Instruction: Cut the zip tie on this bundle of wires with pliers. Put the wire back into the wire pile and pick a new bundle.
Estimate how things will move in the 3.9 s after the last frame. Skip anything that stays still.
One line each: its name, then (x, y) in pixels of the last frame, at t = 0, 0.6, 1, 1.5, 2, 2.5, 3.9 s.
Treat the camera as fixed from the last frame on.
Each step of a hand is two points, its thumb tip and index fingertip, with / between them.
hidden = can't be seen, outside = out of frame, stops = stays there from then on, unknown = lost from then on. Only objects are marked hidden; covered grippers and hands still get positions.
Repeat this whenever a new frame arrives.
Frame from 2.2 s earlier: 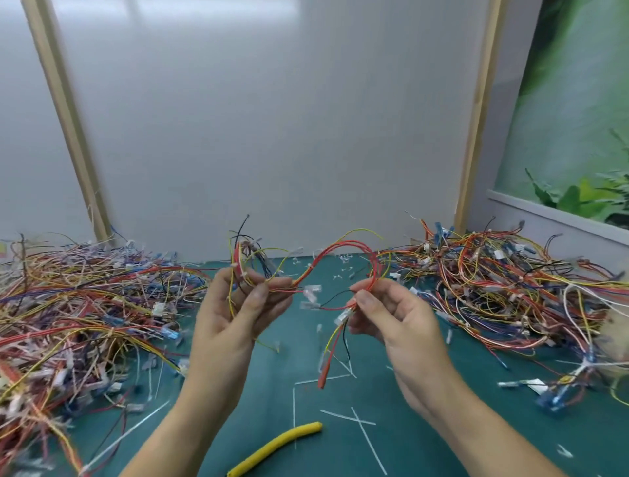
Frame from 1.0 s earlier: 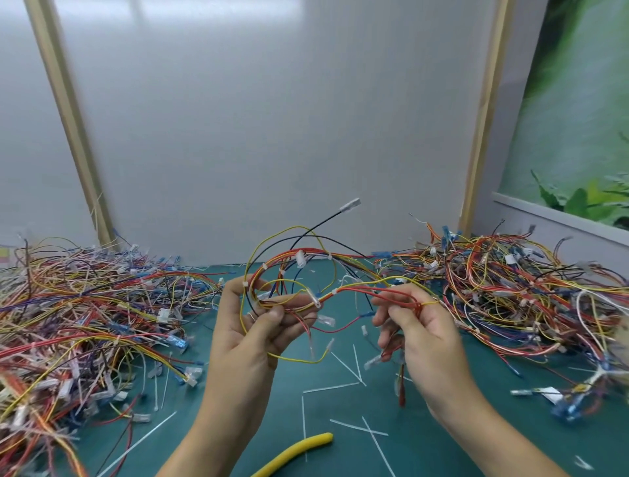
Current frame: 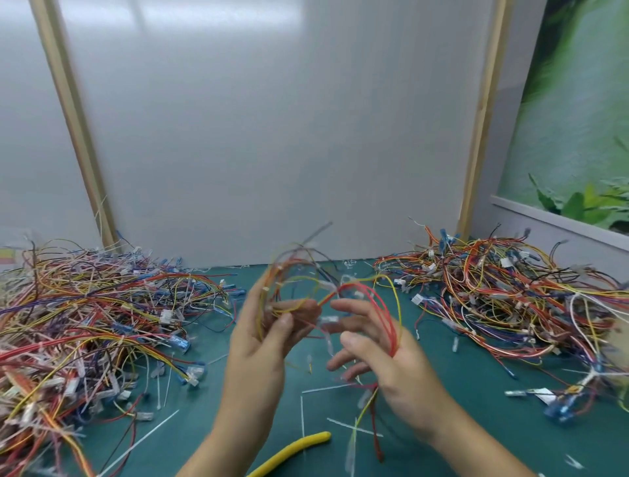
multicolored wire bundle: (329, 290) (424, 230) hidden hidden hidden hidden hidden
multicolored wire bundle: hidden hidden hidden outside outside outside (181, 155)
left hand: (288, 314)/(287, 269) (375, 329)/(393, 301) (159, 356)/(171, 346) (1, 386)/outside outside outside (120, 163)/(113, 205)
right hand: (341, 338)/(331, 310) (422, 224)/(421, 228) (321, 257)/(322, 222) outside/(18, 321) outside outside (199, 167)/(217, 207)

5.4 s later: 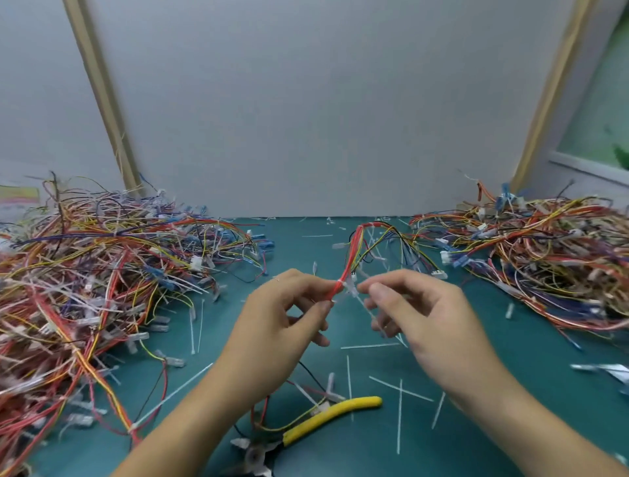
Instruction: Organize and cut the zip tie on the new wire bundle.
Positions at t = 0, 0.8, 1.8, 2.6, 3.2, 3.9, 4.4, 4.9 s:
multicolored wire bundle: (349, 266) (341, 282) (340, 292) (342, 297) (348, 301) (346, 301) (334, 295) (366, 298)
left hand: (325, 303)/(343, 290) (329, 286)/(352, 295) (346, 318)/(345, 309) (356, 322)/(352, 327) (350, 327)/(351, 339) (352, 306)/(357, 310) (343, 312)/(345, 293) (367, 318)/(370, 330)
right hand: (371, 285)/(361, 287) (346, 308)/(331, 345) (364, 309)/(356, 313) (358, 319)/(368, 333) (357, 329)/(379, 342) (365, 343)/(376, 352) (364, 314)/(361, 315) (378, 297)/(383, 310)

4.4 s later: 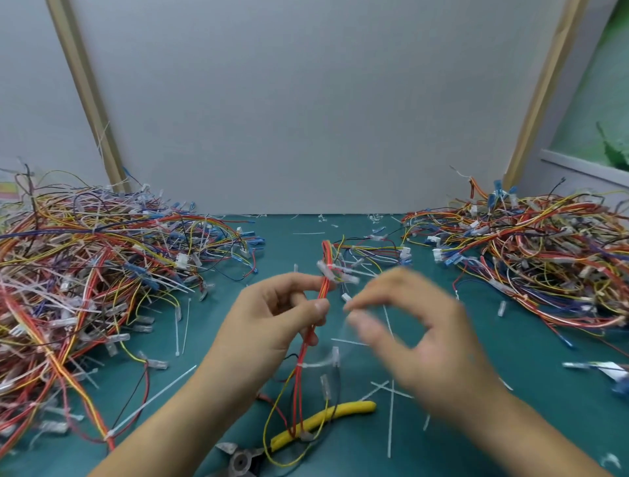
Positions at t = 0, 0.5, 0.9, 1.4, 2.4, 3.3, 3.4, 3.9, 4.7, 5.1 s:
multicolored wire bundle: (323, 293) (356, 297) (336, 323) (331, 327) (372, 318) (336, 335) (334, 335) (328, 340) (352, 339) (355, 336)
left hand: (332, 312)/(334, 291) (357, 318)/(360, 330) (356, 320)/(345, 342) (343, 324)/(331, 345) (343, 310)/(336, 331) (341, 317)/(344, 324) (340, 317)/(341, 328) (325, 329)/(322, 342) (361, 331)/(356, 339) (364, 344)/(354, 353)
right hand: (353, 313)/(350, 314) (369, 296)/(373, 309) (348, 325)/(365, 343) (350, 328)/(379, 340) (362, 304)/(361, 309) (356, 318)/(358, 322) (355, 320)/(359, 324) (353, 329)/(361, 339) (371, 289)/(359, 290) (364, 311)/(369, 310)

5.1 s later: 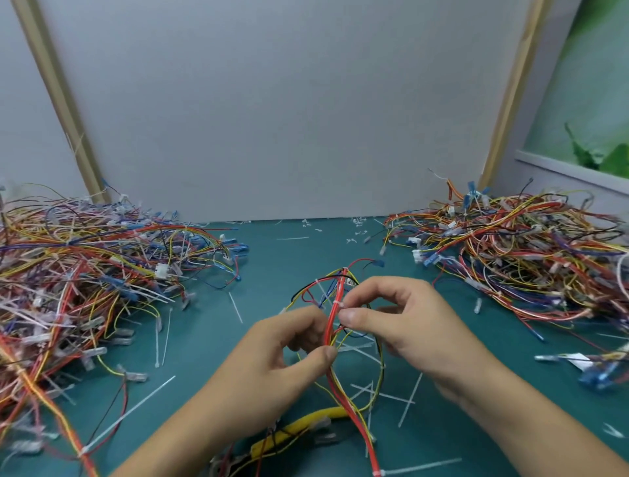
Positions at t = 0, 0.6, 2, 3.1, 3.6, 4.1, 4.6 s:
multicolored wire bundle: (330, 339) (329, 348) (327, 337) (311, 332) (313, 331) (299, 334) (318, 347)
left hand: (338, 347)/(329, 357) (339, 332)/(337, 317) (306, 308)/(307, 305) (315, 320)/(311, 337) (306, 300)/(309, 339) (296, 302)/(314, 312) (319, 321)/(333, 307)
right hand: (339, 314)/(344, 313) (332, 320)/(342, 330) (343, 309)/(351, 325) (325, 336)/(335, 346) (329, 328)/(341, 344) (313, 338)/(304, 347) (334, 312)/(323, 299)

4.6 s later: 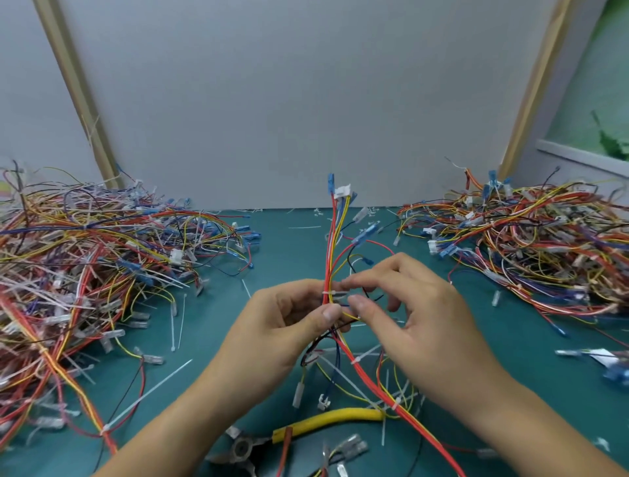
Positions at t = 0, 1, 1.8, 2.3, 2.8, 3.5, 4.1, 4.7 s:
multicolored wire bundle: (336, 334) (325, 338) (328, 335) (335, 342) (329, 329) (376, 285) (340, 293) (338, 278)
left hand: (338, 308)/(351, 294) (334, 308)/(322, 319) (338, 295)/(332, 292) (348, 304)/(345, 265) (340, 292)/(331, 259) (343, 313)/(331, 316) (321, 317)/(312, 333) (311, 284)/(304, 311)
right hand: (354, 299)/(342, 286) (347, 310)/(349, 317) (350, 312)/(344, 312) (344, 292)/(339, 306) (349, 293)/(337, 296) (346, 238)/(345, 226) (350, 299)/(344, 297) (276, 345)/(284, 347)

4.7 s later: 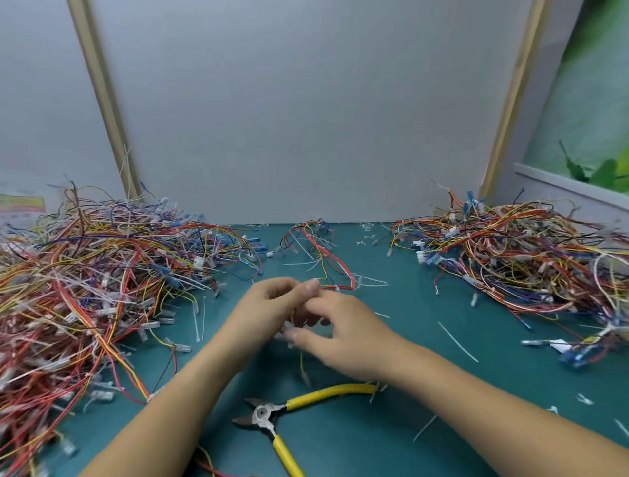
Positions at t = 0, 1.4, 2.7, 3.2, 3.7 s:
multicolored wire bundle: (339, 277) (322, 259) (325, 261) (325, 259) (331, 266)
yellow-handled cutting pliers: (290, 415) (348, 319) (343, 332) (341, 332) (347, 333)
left hand: (317, 283)/(310, 306) (285, 272)/(292, 282) (299, 270)/(303, 277) (313, 283)/(305, 286) (325, 294)/(316, 290)
right hand: (289, 331)/(295, 334) (388, 343)/(371, 319) (315, 310)/(326, 347) (319, 306)/(320, 344) (318, 307)/(328, 350)

